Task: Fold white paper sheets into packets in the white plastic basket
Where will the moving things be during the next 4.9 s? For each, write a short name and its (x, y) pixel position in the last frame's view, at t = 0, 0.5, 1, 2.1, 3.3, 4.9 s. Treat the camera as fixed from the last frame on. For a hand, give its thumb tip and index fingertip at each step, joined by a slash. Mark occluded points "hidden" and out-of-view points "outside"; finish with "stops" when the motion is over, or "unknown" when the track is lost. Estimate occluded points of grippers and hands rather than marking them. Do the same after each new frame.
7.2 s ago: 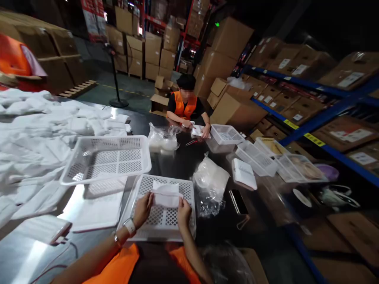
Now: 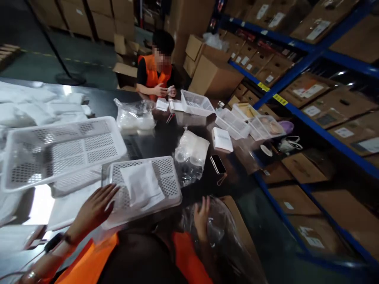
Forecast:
left hand: (114, 201)/(121, 190) (130, 198)/(142, 192) (132, 197)/(142, 189) (153, 189)/(160, 179) (153, 190)/(160, 180) (131, 188)/(134, 191)
right hand: (190, 198)/(190, 192) (156, 188)/(147, 190) (156, 182)/(151, 182) (153, 198)/(152, 199) (151, 205)/(148, 203) (158, 184)/(158, 187)

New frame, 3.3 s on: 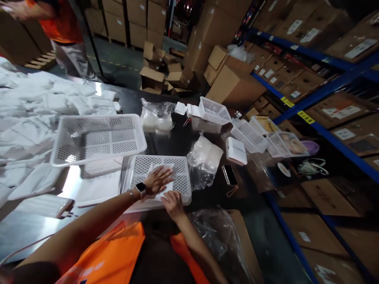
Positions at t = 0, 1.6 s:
left hand: (166, 189)/(174, 180) (149, 182)/(150, 186)
right hand: (163, 203)/(161, 200) (172, 184)/(171, 187)

